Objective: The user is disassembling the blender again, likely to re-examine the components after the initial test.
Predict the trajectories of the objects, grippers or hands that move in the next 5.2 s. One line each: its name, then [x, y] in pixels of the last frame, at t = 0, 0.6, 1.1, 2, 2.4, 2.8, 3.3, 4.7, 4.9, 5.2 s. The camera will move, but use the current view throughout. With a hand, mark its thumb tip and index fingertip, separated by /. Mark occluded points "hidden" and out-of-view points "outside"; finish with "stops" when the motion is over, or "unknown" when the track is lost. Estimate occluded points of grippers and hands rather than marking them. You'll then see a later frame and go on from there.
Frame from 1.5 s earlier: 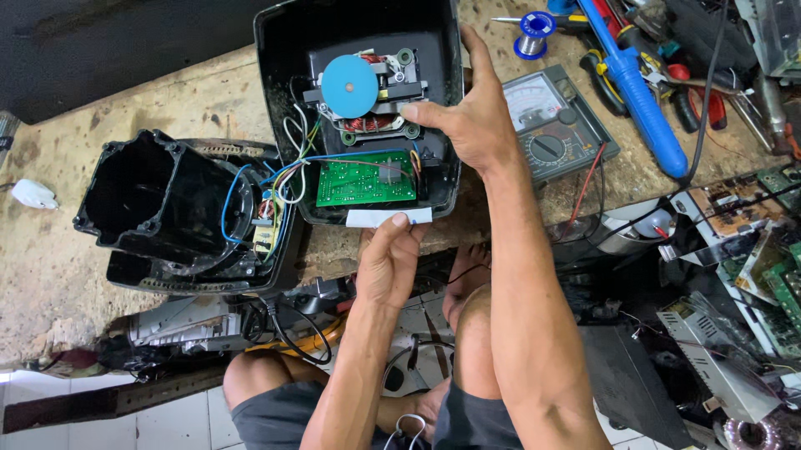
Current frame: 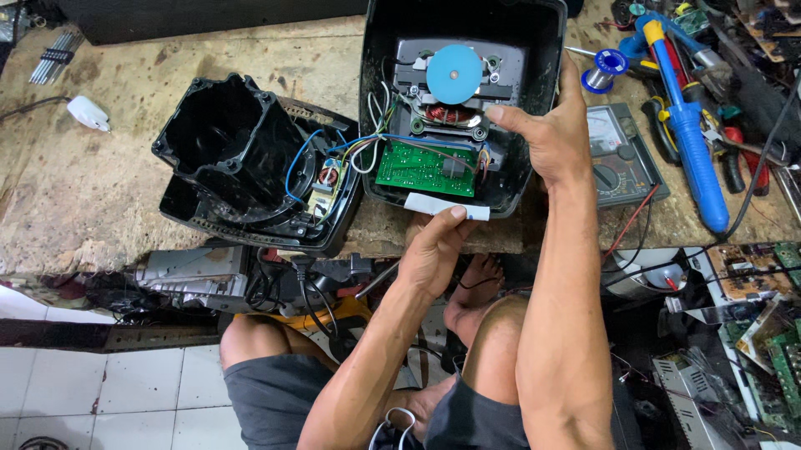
left hand: [462, 211]/[451, 199] [460, 212]/[451, 199] [461, 211]/[450, 196] [461, 211]/[451, 202] [465, 205]/[458, 189] [468, 196]/[456, 184] [469, 194]/[456, 199] [313, 309]/[312, 301] [276, 305]/[287, 299] [299, 288]/[317, 291]
right hand: [491, 110]/[533, 47] [490, 110]/[532, 47] [490, 108]/[531, 47] [489, 109]/[530, 46] [484, 108]/[533, 42] [476, 106]/[521, 50] [478, 101]/[523, 50] [625, 126]/[652, 81] outside/[640, 276] [717, 417]/[736, 413]

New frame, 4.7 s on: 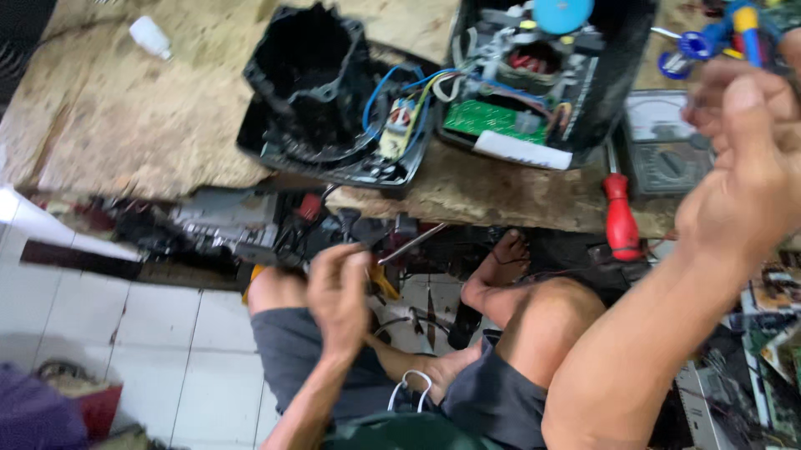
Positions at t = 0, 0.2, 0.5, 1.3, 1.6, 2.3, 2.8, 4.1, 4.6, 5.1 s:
black blender housing with motor and circuit board: [541, 63] [541, 63] [541, 63] [541, 63] [541, 63] [542, 50] [541, 52] [540, 49] [536, 42] [536, 42]
black power plug with cord: [348, 221] [348, 221] [345, 219] [176, 95] [224, 97] [220, 91] stops
left hand: [364, 254]/[363, 248] [322, 249]/[331, 246] [343, 238]/[360, 242] [175, 131]/[186, 138] [215, 118]/[192, 126] [209, 110]/[198, 112] stops
right hand: [740, 91]/[776, 47] [547, 433]/[732, 244] [730, 414]/[750, 412] [597, 61]/[654, 2] [534, 66]/outside [538, 52]/outside [537, 48]/outside [534, 47]/outside [549, 42]/outside [595, 48]/outside

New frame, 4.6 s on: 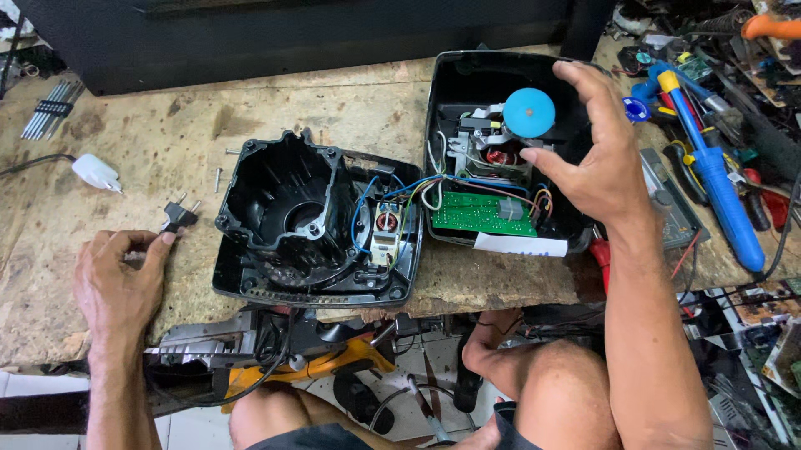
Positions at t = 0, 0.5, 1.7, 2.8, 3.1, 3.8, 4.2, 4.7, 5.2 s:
right hand: [524, 149]/[559, 68] [569, 151]/[582, 110] [500, 204]/[500, 190] [494, 175]/[492, 173] [496, 179]/[495, 174] [487, 190]/[495, 180] [483, 193]/[495, 180] [485, 195]/[499, 181] [528, 180]/[529, 151]

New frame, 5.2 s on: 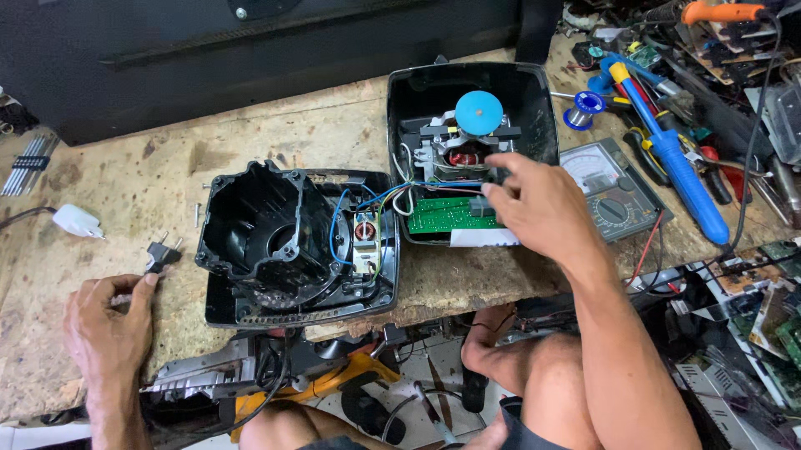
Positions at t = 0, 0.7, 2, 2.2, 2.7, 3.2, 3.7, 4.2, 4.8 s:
right hand: [488, 187]/[488, 158] [462, 195]/[467, 145] [455, 203]/[479, 146] [454, 203]/[478, 146] [453, 204]/[473, 150] stops

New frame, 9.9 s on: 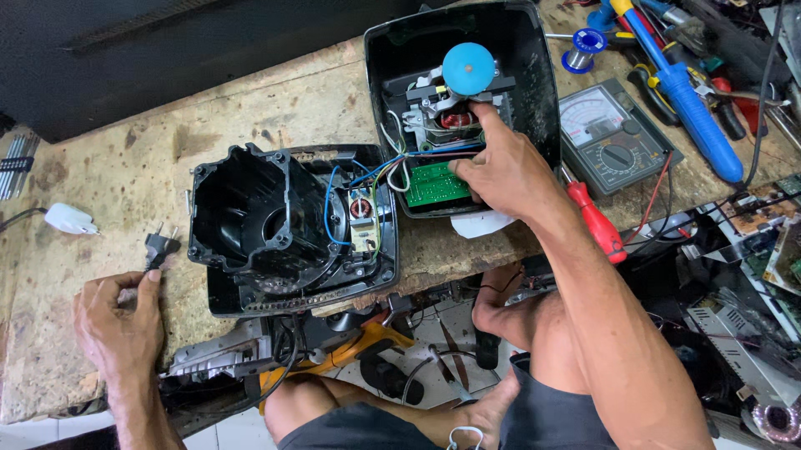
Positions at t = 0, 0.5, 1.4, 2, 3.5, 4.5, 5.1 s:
black blender housing with motor and circuit board: [463, 109] [462, 108] [466, 137] [471, 126] [473, 116] [457, 111] [458, 106]
left hand: [154, 275]/[143, 282] [154, 274]/[141, 281] [151, 278]/[137, 290] [153, 275]/[140, 284] [147, 275]/[139, 282] [456, 263]/[451, 203] [452, 251]/[453, 198]
right hand: [451, 164]/[467, 105] [448, 162]/[469, 106] [444, 172]/[453, 128] [450, 173]/[467, 113] [463, 166]/[480, 107] [447, 160]/[463, 105] [436, 163]/[457, 107]

